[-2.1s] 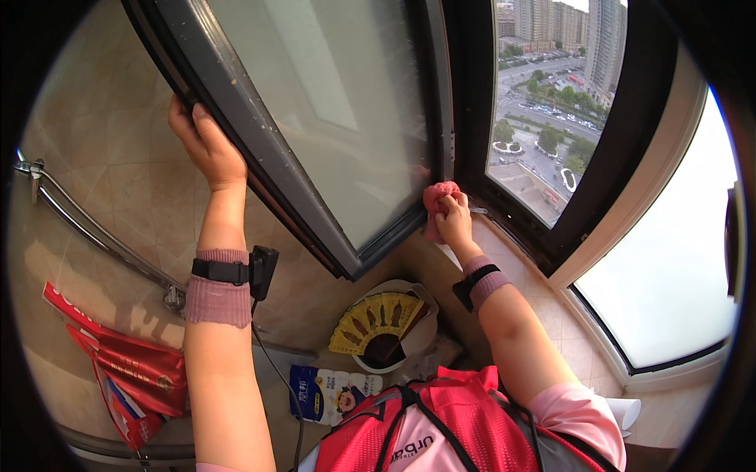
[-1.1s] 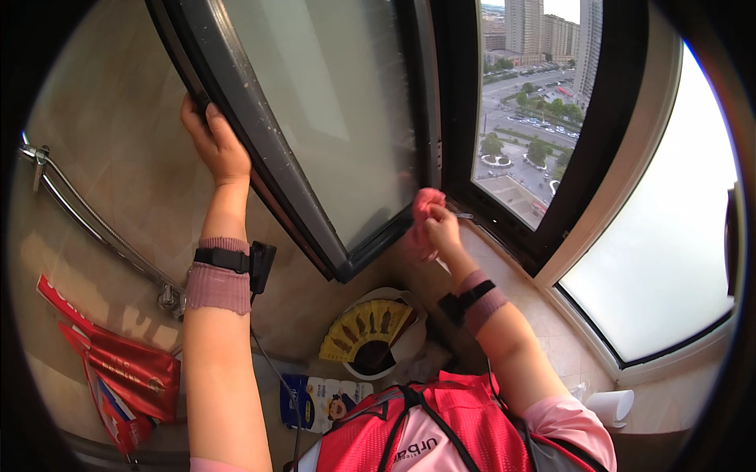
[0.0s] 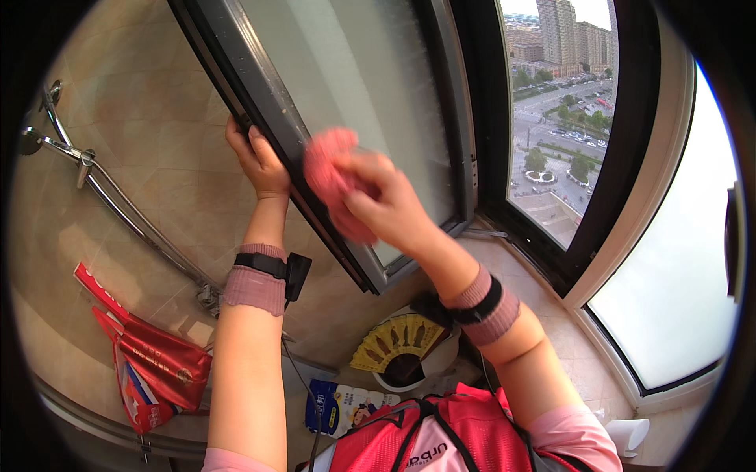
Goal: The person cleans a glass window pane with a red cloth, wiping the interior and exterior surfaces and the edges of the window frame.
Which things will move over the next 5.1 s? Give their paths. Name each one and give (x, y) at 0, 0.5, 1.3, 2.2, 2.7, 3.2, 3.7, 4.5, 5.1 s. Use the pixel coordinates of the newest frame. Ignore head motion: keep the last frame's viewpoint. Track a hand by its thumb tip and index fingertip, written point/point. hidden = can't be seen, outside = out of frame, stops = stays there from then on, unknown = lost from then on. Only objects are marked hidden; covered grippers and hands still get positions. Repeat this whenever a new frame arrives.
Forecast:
red cleaning cloth: (334, 177) (350, 218) (411, 261) (457, 122) (480, 208) (492, 220) outside outside (439, 27)
left hand: (251, 127)/(234, 110) (249, 125)/(233, 109) (252, 131)/(234, 114) (254, 126)/(235, 110) (256, 123)/(235, 103) (260, 111)/(236, 93) (266, 127)/(239, 111) (265, 132)/(240, 113) (256, 129)/(236, 111)
right hand: (346, 198)/(335, 166) (355, 248)/(355, 212) (425, 271)/(415, 256) (449, 152)/(455, 117) (469, 209)/(474, 203) (483, 228)/(499, 208) outside outside (433, 38)/(436, 8)

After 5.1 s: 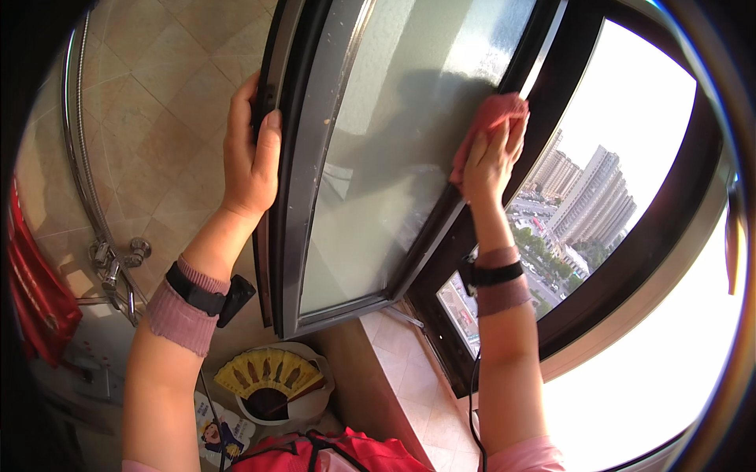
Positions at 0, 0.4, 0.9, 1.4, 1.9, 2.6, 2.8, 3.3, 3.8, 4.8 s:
red cleaning cloth: (490, 127) (417, 255) (396, 288) (385, 307) (339, 328) (380, 310) (347, 320) (322, 316) hidden (323, 73)
left hand: (274, 113)/(264, 73) (274, 111)/(265, 71) (278, 109)/(267, 69) (284, 109)/(273, 71) (282, 106)/(270, 69) (283, 109)/(273, 69) (279, 105)/(270, 66) (287, 117)/(270, 75) (300, 125)/(279, 77) (275, 112)/(297, 77)
right hand: (478, 133)/(501, 111) (405, 259)/(417, 251) (387, 297)/(392, 288) (383, 321)/(390, 295) (332, 333)/(343, 305) (367, 312)/(385, 296) (335, 320)/(357, 303) (317, 311)/(318, 278) unknown

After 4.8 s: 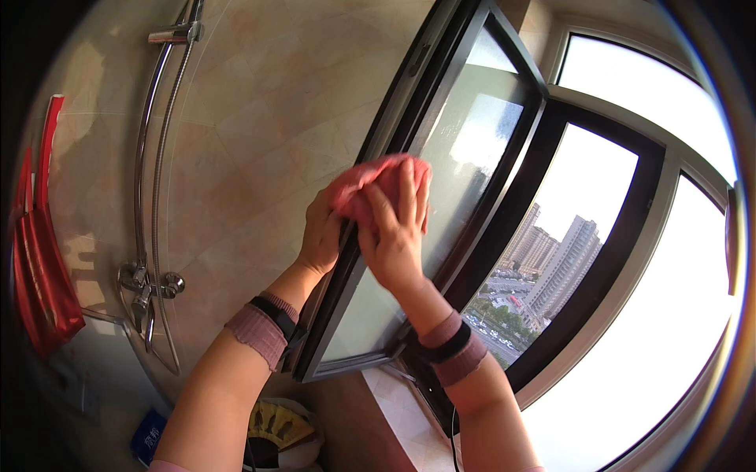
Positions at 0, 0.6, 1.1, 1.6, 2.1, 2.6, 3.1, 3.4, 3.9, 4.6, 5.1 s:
red cleaning cloth: (376, 186) (477, 72) (488, 7) (491, 13) (494, 19) (515, 10) (488, 17) (511, 38) (529, 75) (483, 14) (522, 60)
left hand: (341, 206)/(349, 180) (343, 214)/(338, 180) (344, 220)/(340, 184) (336, 217)/(333, 181) (332, 219)/(331, 181) (336, 217)/(332, 182) (334, 217)/(333, 182) (330, 218)/(330, 181) (329, 218)/(329, 182) (327, 217)/(329, 181) (323, 216)/(323, 180)
right hand: (366, 221)/(366, 184) (473, 89)/(490, 56) (478, 6)/outside (486, 24)/(505, 6) (496, 24)/(512, 7) outside (492, 4)/(508, 4) (512, 25)/(527, 31) (529, 60)/(542, 68) (475, 24)/(498, 3) (506, 59)/(530, 51)

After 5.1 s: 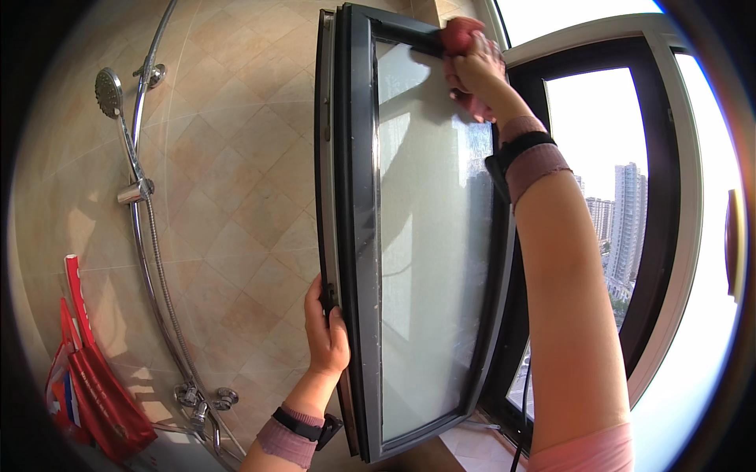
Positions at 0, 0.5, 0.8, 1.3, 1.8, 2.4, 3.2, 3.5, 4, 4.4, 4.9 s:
red cleaning cloth: (464, 50) (401, 36) (385, 35) (472, 59) (367, 33) (458, 46) (382, 34) (441, 45) (437, 38) (404, 36) (483, 53)
right hand: (448, 59)/(466, 35) (397, 56)/(404, 20) (399, 51)/(393, 19) (453, 68)/(473, 35) (383, 49)/(376, 14) (454, 65)/(462, 33) (394, 51)/(385, 13) (442, 59)/(444, 31) (425, 48)/(432, 28) (418, 54)/(408, 25) (482, 62)/(484, 44)

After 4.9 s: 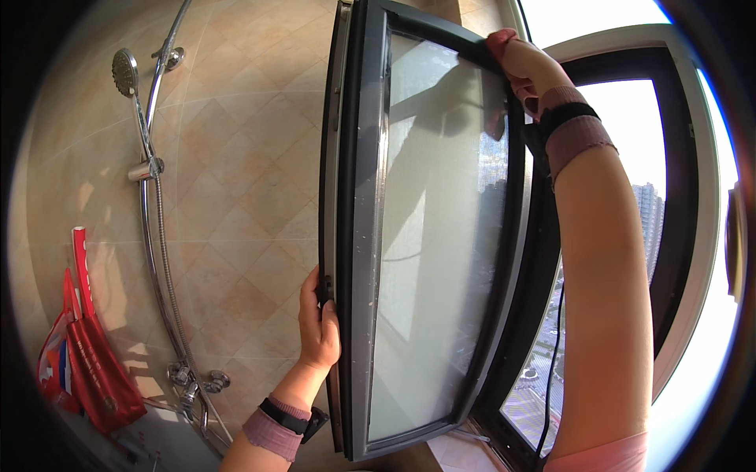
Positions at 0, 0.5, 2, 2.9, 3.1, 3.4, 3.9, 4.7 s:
red cleaning cloth: (507, 53) (512, 80) (501, 297) (507, 79) (512, 87) (518, 116) (506, 237) (530, 126)
right hand: (505, 62)/(508, 44) (509, 85)/(513, 64) (513, 306)/(510, 276) (509, 76)/(501, 61) (517, 89)/(513, 65) (519, 126)/(521, 99) (504, 250)/(508, 227) (540, 140)/(534, 107)

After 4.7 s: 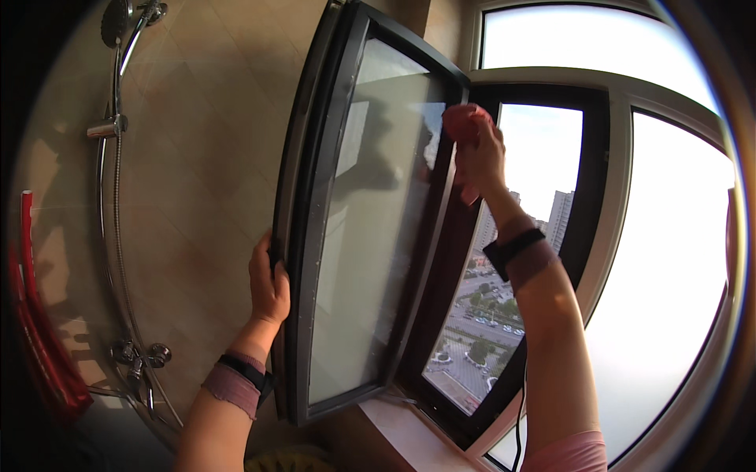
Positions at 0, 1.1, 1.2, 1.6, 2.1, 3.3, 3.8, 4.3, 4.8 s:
red cleaning cloth: (464, 132) (458, 164) (457, 167) (424, 250) (383, 375) (441, 97) (400, 269) (370, 381) (431, 78)
right hand: (470, 144)/(472, 118) (458, 144)/(459, 122) (457, 148)/(459, 126) (423, 264)/(424, 244) (388, 385)/(387, 371) (446, 112)/(453, 87) (395, 285)/(403, 264) (380, 385)/(374, 373) (439, 93)/(437, 65)

